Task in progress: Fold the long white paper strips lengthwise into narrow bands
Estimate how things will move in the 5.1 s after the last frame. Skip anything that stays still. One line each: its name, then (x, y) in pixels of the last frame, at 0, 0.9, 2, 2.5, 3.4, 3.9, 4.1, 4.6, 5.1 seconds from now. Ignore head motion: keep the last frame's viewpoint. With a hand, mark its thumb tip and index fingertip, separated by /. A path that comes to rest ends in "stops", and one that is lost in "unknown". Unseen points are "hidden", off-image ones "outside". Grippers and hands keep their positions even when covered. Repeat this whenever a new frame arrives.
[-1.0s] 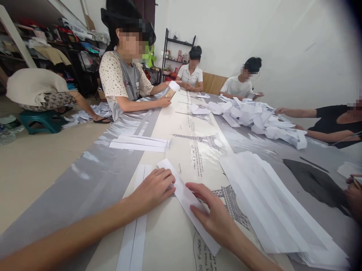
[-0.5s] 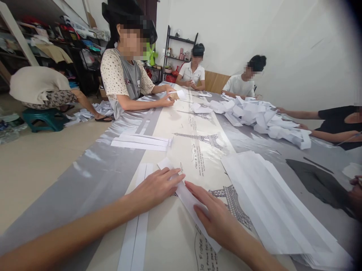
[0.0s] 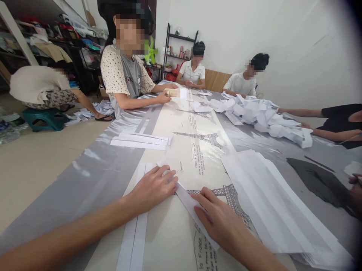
long white paper strip: (187, 199) (179, 189) (183, 202) stops
left hand: (176, 184)/(174, 182) (175, 191)/(175, 175) (172, 185)/(172, 167) (170, 184)/(172, 172) (167, 182)/(169, 173) (174, 187)/(169, 172) (174, 187)/(169, 172) (169, 187)/(175, 179) (174, 188)/(175, 178)
right hand: (202, 205)/(192, 201) (182, 229)/(179, 192) (188, 214)/(178, 204) (189, 214)/(179, 205) (188, 215)/(179, 204) (192, 214)/(179, 199) (191, 214)/(179, 198) (191, 214)/(179, 195) (196, 213)/(181, 200)

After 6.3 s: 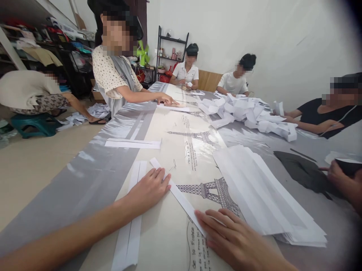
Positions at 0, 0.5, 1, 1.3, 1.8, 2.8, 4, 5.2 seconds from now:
long white paper strip: (178, 196) (177, 195) (175, 190) (177, 193) (176, 193) (176, 198) (176, 206) (175, 205)
left hand: (168, 185)/(170, 176) (168, 186)/(170, 177) (168, 185)/(170, 176) (168, 186)/(169, 177) (168, 185)/(169, 176) (168, 189)/(172, 194) (171, 196)/(161, 201) (167, 198)/(154, 204)
right hand: (213, 238)/(195, 224) (216, 243)/(201, 224) (179, 213)/(175, 194) (189, 230)/(187, 205) (191, 205)/(182, 199) (189, 199)/(184, 202) (189, 203)/(193, 214) (189, 204)/(196, 214)

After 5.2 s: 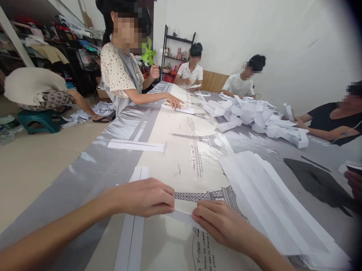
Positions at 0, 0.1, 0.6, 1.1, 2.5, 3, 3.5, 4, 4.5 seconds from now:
long white paper strip: (180, 216) (179, 211) (177, 200) (175, 192) (172, 179) (173, 180) (177, 185) (180, 181) (177, 178)
left hand: (172, 208)/(158, 214) (167, 203)/(154, 211) (156, 193)/(145, 205) (148, 178)/(141, 189) (143, 163)/(147, 165) (144, 166)/(150, 163) (145, 172)/(148, 174) (142, 168)/(141, 173) (134, 176)/(131, 179)
right hand: (196, 215)/(202, 226) (200, 211)/(205, 223) (203, 203)/(206, 215) (204, 200)/(209, 211) (200, 199)/(194, 199) (201, 192)/(194, 195) (201, 193)/(196, 186) (209, 185)/(205, 186) (213, 178)/(208, 178)

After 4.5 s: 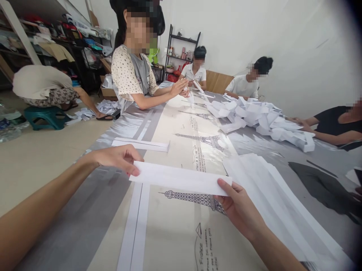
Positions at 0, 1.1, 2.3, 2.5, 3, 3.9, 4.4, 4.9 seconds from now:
long white paper strip: (181, 178) (174, 208) (179, 204) (180, 204) (179, 204) (179, 207) (179, 206) (179, 204)
folded white paper band: (138, 215) (141, 213) (162, 202) (163, 202) (163, 202) (164, 203) (162, 203) (163, 201)
left hand: (139, 175)/(136, 178) (145, 190)/(143, 191) (174, 185)/(178, 173) (174, 184)/(181, 170) (180, 182)/(181, 170) (184, 184)/(184, 168) (178, 177)/(176, 167) (180, 183)/(177, 166)
right hand: (218, 180)/(212, 180) (185, 246)/(176, 245) (187, 212)/(180, 188) (185, 211)/(178, 188) (183, 213)/(178, 189) (181, 219)/(178, 194) (183, 220)/(178, 193) (184, 214)/(179, 190)

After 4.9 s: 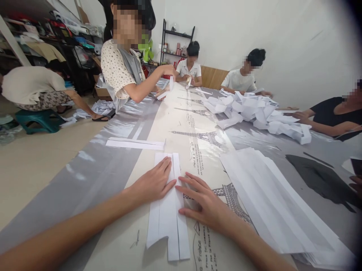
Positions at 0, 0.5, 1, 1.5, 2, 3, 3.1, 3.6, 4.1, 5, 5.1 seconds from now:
folded white paper band: (160, 199) (161, 199) (160, 198) (160, 198) (160, 198) (160, 197) (159, 197) (160, 197) (159, 196) (160, 192) (159, 192)
left hand: (176, 181)/(174, 164) (176, 182)/(174, 164) (175, 181)/(175, 163) (175, 182)/(176, 162) (175, 180)/(174, 163) (175, 180)/(173, 163) (175, 180)/(174, 163) (175, 180)/(173, 163) (174, 179)/(174, 163) (179, 233)/(173, 222) (179, 228)/(174, 221)
right hand: (181, 212)/(175, 188) (183, 226)/(175, 205) (184, 254)/(169, 254) (178, 244)/(172, 247) (176, 228)/(170, 224) (192, 251)/(176, 236) (191, 242)/(176, 236) (185, 226)/(181, 227) (186, 227)/(182, 228) (187, 227)/(179, 207) (186, 226)/(178, 208)

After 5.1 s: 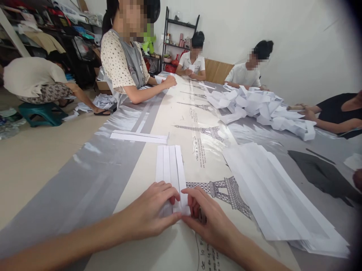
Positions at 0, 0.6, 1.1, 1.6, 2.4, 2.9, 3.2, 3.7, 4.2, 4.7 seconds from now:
left hand: (183, 215)/(178, 209) (179, 218)/(182, 208) (178, 221)/(174, 225) (180, 219)/(174, 225) (179, 215)/(179, 216) (178, 214)/(190, 203) (177, 214)/(188, 193) (179, 205)/(184, 194) (173, 198)/(185, 185) (173, 199)/(186, 184)
right hand: (188, 214)/(182, 198) (188, 215)/(182, 197) (193, 221)/(192, 224) (193, 222)/(195, 229) (193, 212)/(198, 222) (200, 217)/(189, 218) (192, 235)/(184, 218) (188, 227)/(180, 219) (183, 244)/(175, 218) (180, 244)/(173, 218)

